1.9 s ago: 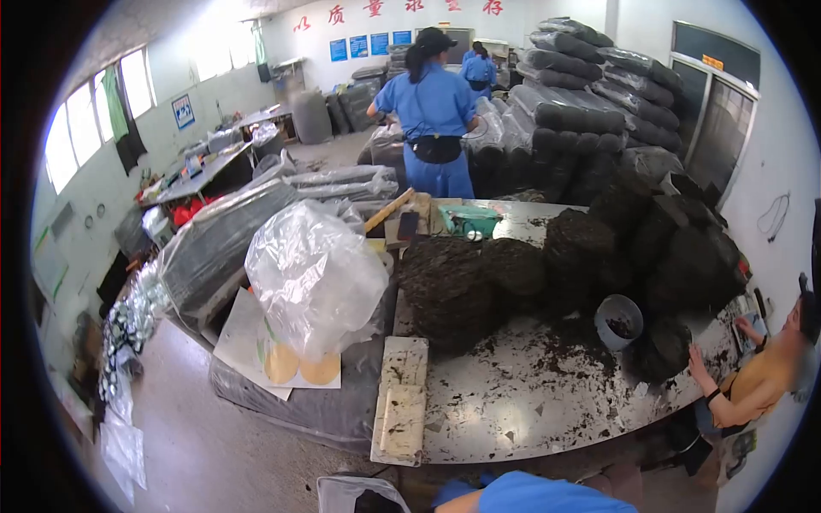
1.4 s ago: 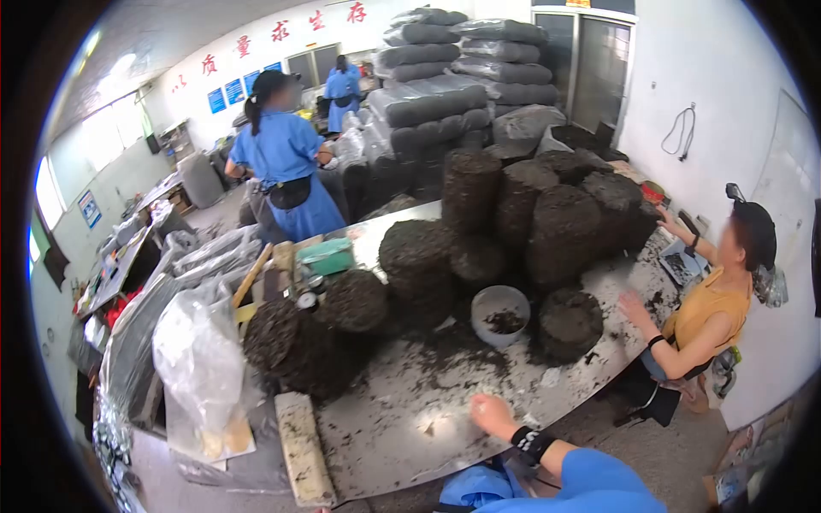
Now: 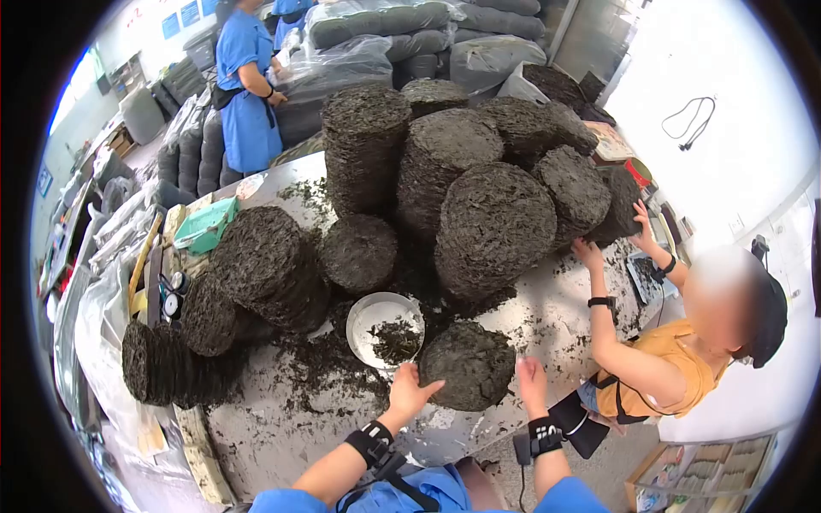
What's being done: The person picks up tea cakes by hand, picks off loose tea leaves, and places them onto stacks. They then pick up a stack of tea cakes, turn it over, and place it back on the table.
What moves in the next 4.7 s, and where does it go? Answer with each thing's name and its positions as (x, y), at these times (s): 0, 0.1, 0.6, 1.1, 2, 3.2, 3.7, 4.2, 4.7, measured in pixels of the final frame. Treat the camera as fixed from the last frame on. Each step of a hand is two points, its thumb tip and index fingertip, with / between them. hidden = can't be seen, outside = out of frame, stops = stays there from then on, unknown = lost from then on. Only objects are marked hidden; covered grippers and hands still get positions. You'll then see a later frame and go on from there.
short stack of dark tea cakes: (467, 366) (468, 365) (444, 408) (288, 436) (226, 446) stops
left hand: (442, 384)/(419, 370) (446, 378)/(414, 359) (416, 431)/(394, 406) (277, 470)/(261, 452) (207, 487)/(202, 484) (245, 486)/(243, 483) (259, 506)/(256, 502) (272, 503)/(268, 497) (350, 394)/(337, 370)
right hand: (518, 362)/(523, 365) (528, 350)/(519, 354) (494, 405)/(472, 400) (322, 400)/(311, 412) (429, 412)/(452, 399) (328, 405)/(346, 372) (397, 482)/(369, 476) (248, 385)/(237, 363) (479, 346)/(483, 338)

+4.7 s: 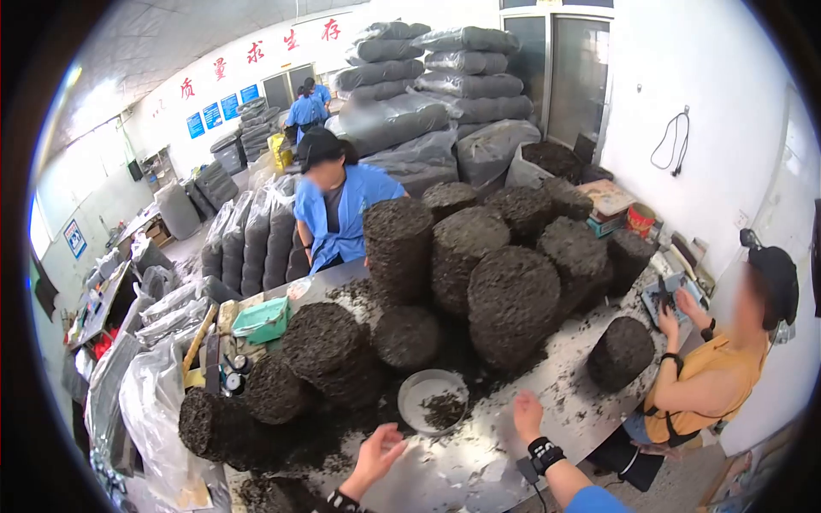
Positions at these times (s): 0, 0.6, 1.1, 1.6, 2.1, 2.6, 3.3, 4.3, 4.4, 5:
tall stack of dark tea cakes: (514, 298) (505, 313) (479, 432) (395, 480) (388, 476) stops
round grey bowl of tea scraps: (434, 401) (434, 401) (434, 401) (434, 401) (480, 427) stops
round dark tea cake: hidden hidden hidden (397, 477) (400, 475) (395, 472) (293, 483) (269, 503) stops
left hand: (407, 444)/(394, 427) (483, 327)/(470, 324) (434, 455)/(437, 440) (374, 506)/(355, 495) outside/(395, 485) outside/(385, 481) (286, 511)/(278, 502) outside/(393, 500) stops
right hand: (517, 400)/(520, 394) (550, 328)/(539, 327) (541, 423)/(542, 414) (434, 451)/(430, 437) (487, 460)/(491, 457) (436, 467)/(440, 451) (423, 475)/(431, 438) (389, 440)/(393, 439) (386, 439)/(389, 439) (484, 424)/(483, 421)

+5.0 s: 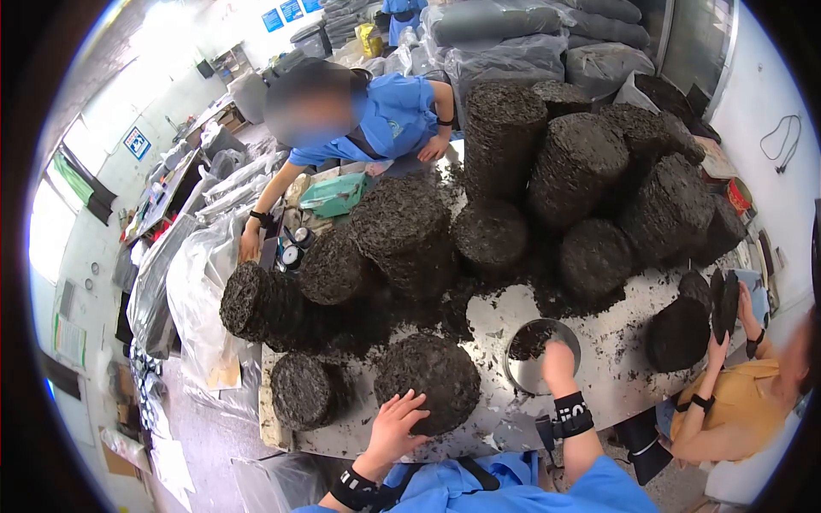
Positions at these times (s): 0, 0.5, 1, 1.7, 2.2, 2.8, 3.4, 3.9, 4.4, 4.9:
round dark tea cake: (427, 383) (342, 371) (285, 390) (265, 391) hidden hidden hidden hidden hidden hidden
round dark tea cake: hidden (425, 380) (425, 380) (326, 366) (282, 388) hidden hidden hidden hidden hidden
round dark tea cake: hidden hidden hidden (408, 383) (391, 381) (297, 386) (273, 390) (273, 390) (273, 390) hidden
round dark tea cake: hidden hidden hidden hidden hidden (414, 381) (414, 381) (414, 381) (340, 367) (404, 388)
thin pale tea stem: hidden hidden hidden hidden hidden hidden hidden hidden (345, 363) (386, 393)
left hand: (423, 438)/(427, 415) (317, 399)/(312, 385) (282, 402)/(257, 392) (299, 391)/(293, 378) (390, 437)/(389, 413) (265, 408)/(268, 402) (411, 434)/(400, 401) (411, 432)/(401, 397) (304, 402)/(305, 393) (353, 403)/(361, 396)
right hand: (545, 351)/(545, 347) (442, 396)/(464, 357) (431, 391)/(451, 359) (432, 395)/(458, 367) (433, 381)/(444, 367) (416, 404)/(415, 399) (418, 404)/(418, 400) (504, 373)/(505, 358) (450, 391)/(459, 370) (399, 392)/(400, 388)

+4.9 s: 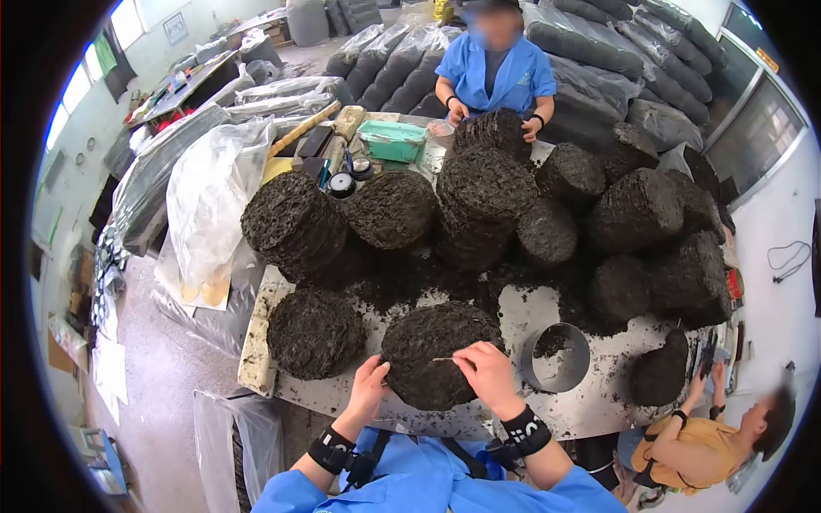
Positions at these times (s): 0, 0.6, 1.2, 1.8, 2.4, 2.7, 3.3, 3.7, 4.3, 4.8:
round dark tea cake: (437, 357) (446, 356) (451, 356) (452, 355) (302, 331) stops
round dark tea cake: (452, 351) (452, 351) (452, 351) (452, 351) (452, 351) (452, 351) (452, 351) (449, 349) (451, 348) (430, 335)
thin pale tea stem: (443, 359) (452, 360) (460, 361) (539, 354) hidden hidden hidden hidden hidden hidden
left hand: (389, 362)/(395, 355) (399, 364)/(400, 357) (412, 365)/(411, 357) (410, 367)/(407, 359) (268, 352)/(252, 337) (430, 396)/(431, 383) (445, 402)/(452, 373) (445, 400)/(453, 379) (448, 391)/(450, 379) (377, 340)/(387, 335)
right hand: (458, 360)/(459, 356) (436, 344)/(441, 343) (501, 371)/(502, 366) (540, 345)/(541, 341) (489, 328)/(491, 325) (480, 317)/(483, 314) (505, 362)/(507, 355) (497, 372)/(504, 356) (493, 377)/(501, 356) (502, 362)/(505, 352)

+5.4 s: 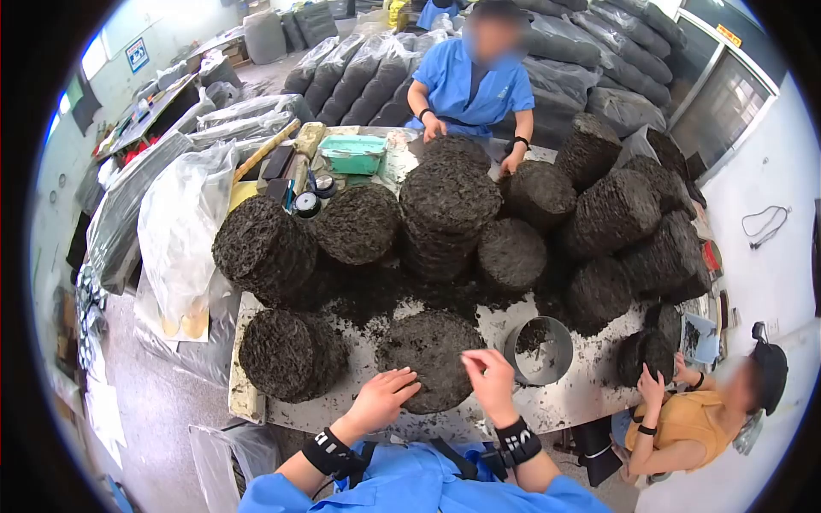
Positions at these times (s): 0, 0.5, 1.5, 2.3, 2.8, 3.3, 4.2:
round dark tea cake: (431, 360) (431, 360) (399, 356) (277, 349) (277, 349) hidden hidden
round dark tea cake: hidden hidden hidden (435, 362) (375, 337) (272, 349) (272, 349)
round dark tea cake: hidden hidden hidden hidden (437, 358) (437, 358) (370, 344)
left hand: (398, 403)/(419, 386) (396, 405)/(415, 387) (360, 366)/(358, 357) (433, 415)/(438, 383) (336, 356)/(338, 344) (387, 401)/(383, 384) (333, 364)/(328, 345)
right hand: (469, 357)/(470, 351) (456, 336)/(455, 333) (468, 366)/(473, 357) (528, 348)/(530, 346) (462, 371)/(489, 346) (461, 371)/(487, 344) (469, 374)/(485, 354)

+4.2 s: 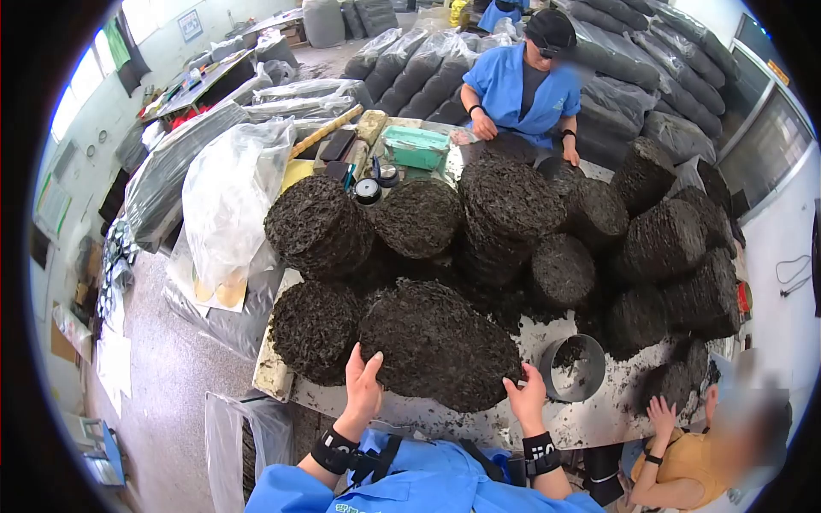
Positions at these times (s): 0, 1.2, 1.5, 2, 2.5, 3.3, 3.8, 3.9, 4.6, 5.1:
round dark tea cake: (418, 339) (325, 331) (325, 331) (325, 331) (325, 331) (325, 331) (325, 331) (325, 331) hidden hidden
round dark tea cake: (475, 367) (475, 367) (475, 367) (475, 367) (475, 367) (475, 367) (475, 367) (475, 367) (337, 317) (320, 330)
left hand: (379, 354)/(376, 334) (461, 415)/(476, 391) (466, 414)/(481, 392) (463, 415)/(478, 392) (464, 415)/(478, 391) (464, 414)/(477, 391) (463, 412)/(476, 388) (460, 410)/(474, 387) (327, 374)/(320, 351) (459, 408)/(469, 370)
right hand: (506, 381)/(525, 364) (514, 370)/(517, 373) (516, 371)/(520, 374) (524, 372)/(526, 373) (522, 374)/(527, 368) (519, 369)/(521, 371) (576, 381)/(582, 376) (557, 378)/(562, 370) (502, 380)/(520, 367) (515, 366)/(513, 367)

